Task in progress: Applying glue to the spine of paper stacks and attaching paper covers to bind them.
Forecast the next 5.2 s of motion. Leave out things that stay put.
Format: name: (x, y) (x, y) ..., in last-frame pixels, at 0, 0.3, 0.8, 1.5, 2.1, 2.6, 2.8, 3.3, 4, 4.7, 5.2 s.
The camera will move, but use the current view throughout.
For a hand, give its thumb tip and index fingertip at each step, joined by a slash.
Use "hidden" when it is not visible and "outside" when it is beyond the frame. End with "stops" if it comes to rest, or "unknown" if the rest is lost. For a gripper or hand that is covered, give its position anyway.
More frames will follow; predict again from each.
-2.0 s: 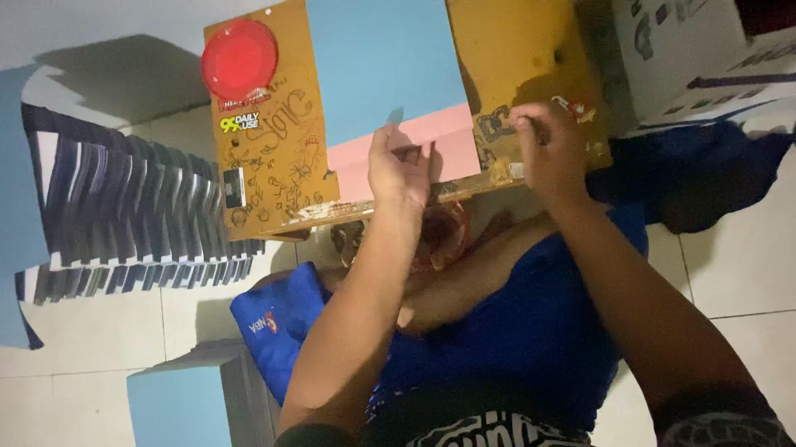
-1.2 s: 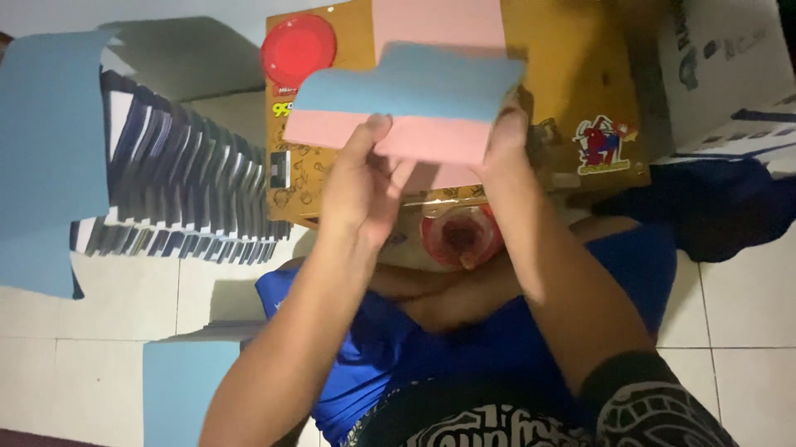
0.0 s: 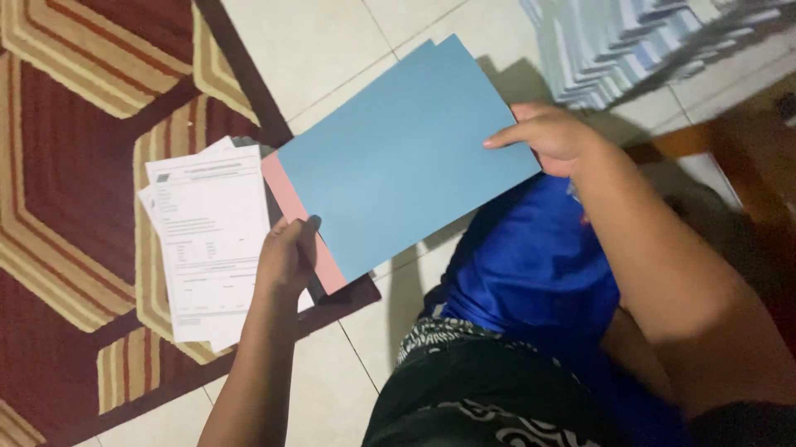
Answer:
left hand: (316, 219)/(311, 223) (318, 224)/(307, 218) (372, 293)/(315, 226) (353, 278)/(314, 218) (298, 216)/(300, 221) (282, 231)/(293, 235) (297, 235)/(296, 235) (371, 245)/(313, 226) (376, 254)/(323, 216) (382, 253)/(332, 213) (370, 215)/(326, 170)
right hand: (482, 145)/(472, 127) (475, 132)/(490, 128) (501, 206)/(478, 133) (503, 185)/(476, 128) (463, 160)/(490, 106) (413, 196)/(410, 144) stops

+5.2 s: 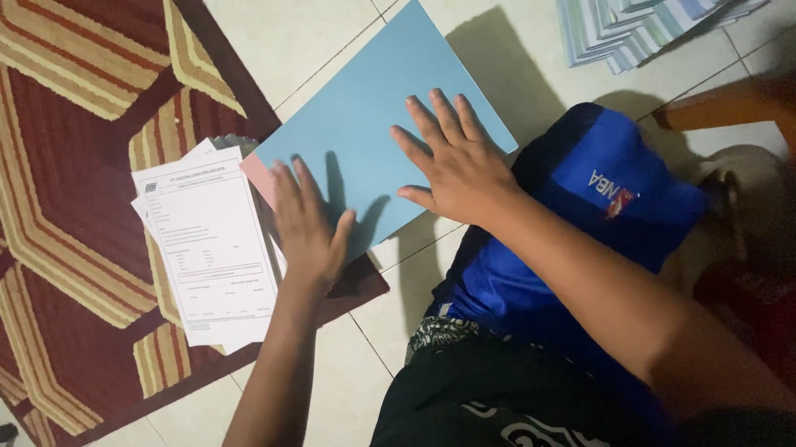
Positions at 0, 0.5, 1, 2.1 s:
left hand: (355, 211)/(299, 164) (214, 217)/(207, 192) (245, 253)/(278, 236) (202, 193)/(240, 185)

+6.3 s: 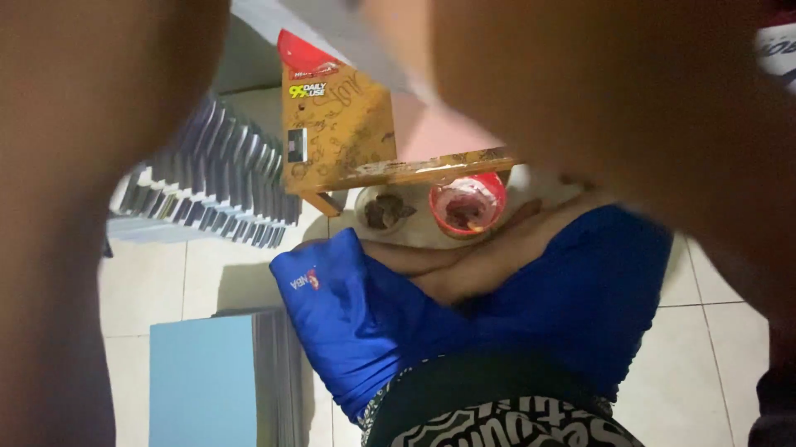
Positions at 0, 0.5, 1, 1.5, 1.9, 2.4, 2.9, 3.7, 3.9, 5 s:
pad of white forms with blue back sheet: hidden hidden hidden (454, 37) (443, 32) (450, 56) (455, 70) (444, 56) (442, 48) (443, 42)

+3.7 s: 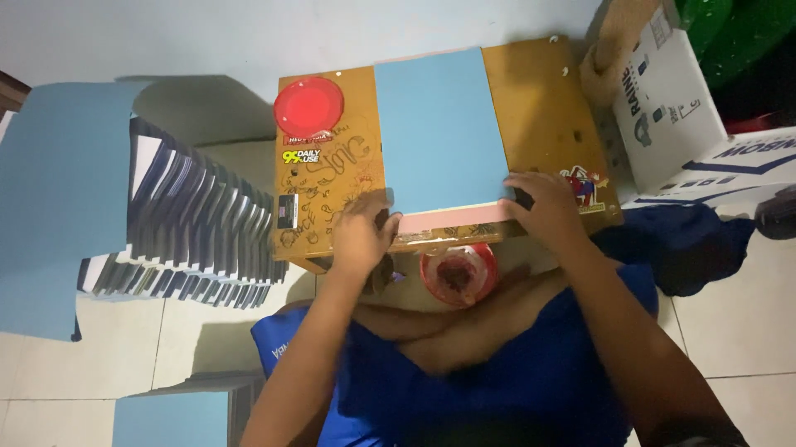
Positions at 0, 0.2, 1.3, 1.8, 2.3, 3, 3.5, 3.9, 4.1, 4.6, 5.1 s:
pad of white forms with blue back sheet: (440, 132) (438, 124) (440, 122) (442, 145) (445, 187) stops
glue brush with wooden handle: (464, 291) (464, 291) (464, 291) (464, 291) (464, 291) (481, 261) (473, 267) (464, 283) (467, 275) (461, 275) (456, 273)
left hand: (397, 217)/(389, 205) (396, 211)/(391, 199) (390, 207)/(387, 175) (392, 208)/(386, 177) (370, 194)/(378, 179) (368, 195)/(379, 184) (368, 197)/(379, 189) (367, 197)/(375, 196) (366, 197)/(369, 203) (367, 198)/(373, 197) unknown
right hand: (501, 201)/(506, 183) (501, 194)/(503, 176) (509, 187)/(509, 168) (506, 192)/(509, 168) (477, 323)/(473, 290) (497, 268)/(496, 255) (483, 275)/(479, 260) (475, 297)/(462, 283) (481, 293)/(470, 285) (483, 290)/(465, 288) (472, 286)/(465, 283)

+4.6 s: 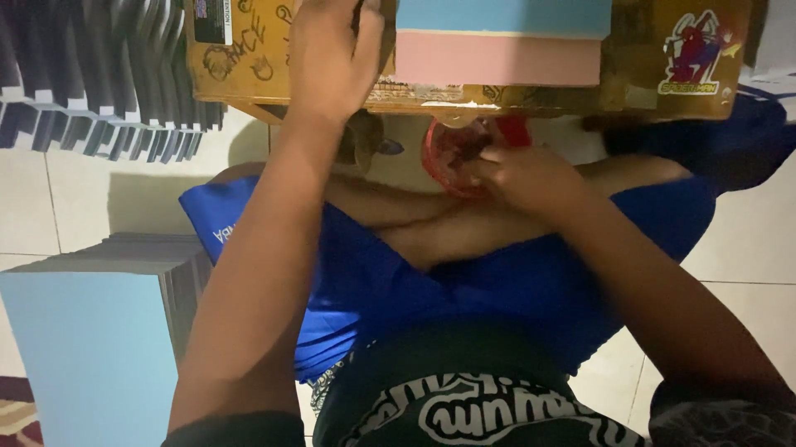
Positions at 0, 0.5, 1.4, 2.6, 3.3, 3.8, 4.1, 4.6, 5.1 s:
glue brush with wooden handle: (473, 156) (467, 152) (497, 161) (486, 144) (489, 132) (525, 137) (549, 144) (511, 140) (497, 132)
right hand: (497, 180)/(472, 173) (484, 173)/(473, 167) (510, 166)/(509, 144) (485, 152)/(487, 140) (490, 138)/(494, 137) (549, 124)/(549, 127) (592, 114)/(585, 116) (520, 141)/(527, 128) (517, 134)/(514, 132)

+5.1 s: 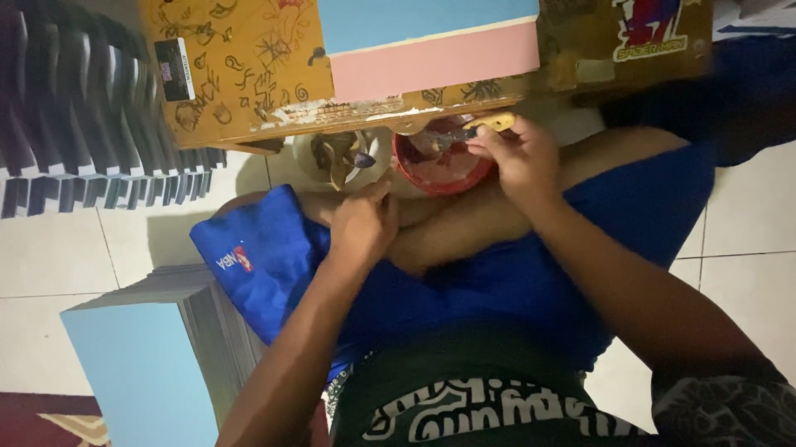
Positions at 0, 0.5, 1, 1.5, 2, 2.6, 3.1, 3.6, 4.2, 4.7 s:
glue brush with wooden handle: (465, 132) (508, 129) (554, 179) (515, 204) (368, 152) (360, 147) (341, 148) (361, 145) stops
left hand: (399, 192)/(398, 182) (396, 195)/(390, 206) (355, 170)/(367, 142) (289, 58)/(311, 12) (298, 64)/(324, 28) (298, 62)/(324, 27) (295, 57)/(323, 27) stops
right hand: (484, 131)/(484, 129) (554, 116)/(558, 106) (628, 147)/(607, 149) (523, 234)/(528, 189) (372, 197)/(366, 196) (355, 182)/(350, 185) (345, 185)/(335, 185) (361, 187)/(354, 178) (370, 181)/(356, 181) (356, 185)/(345, 178)

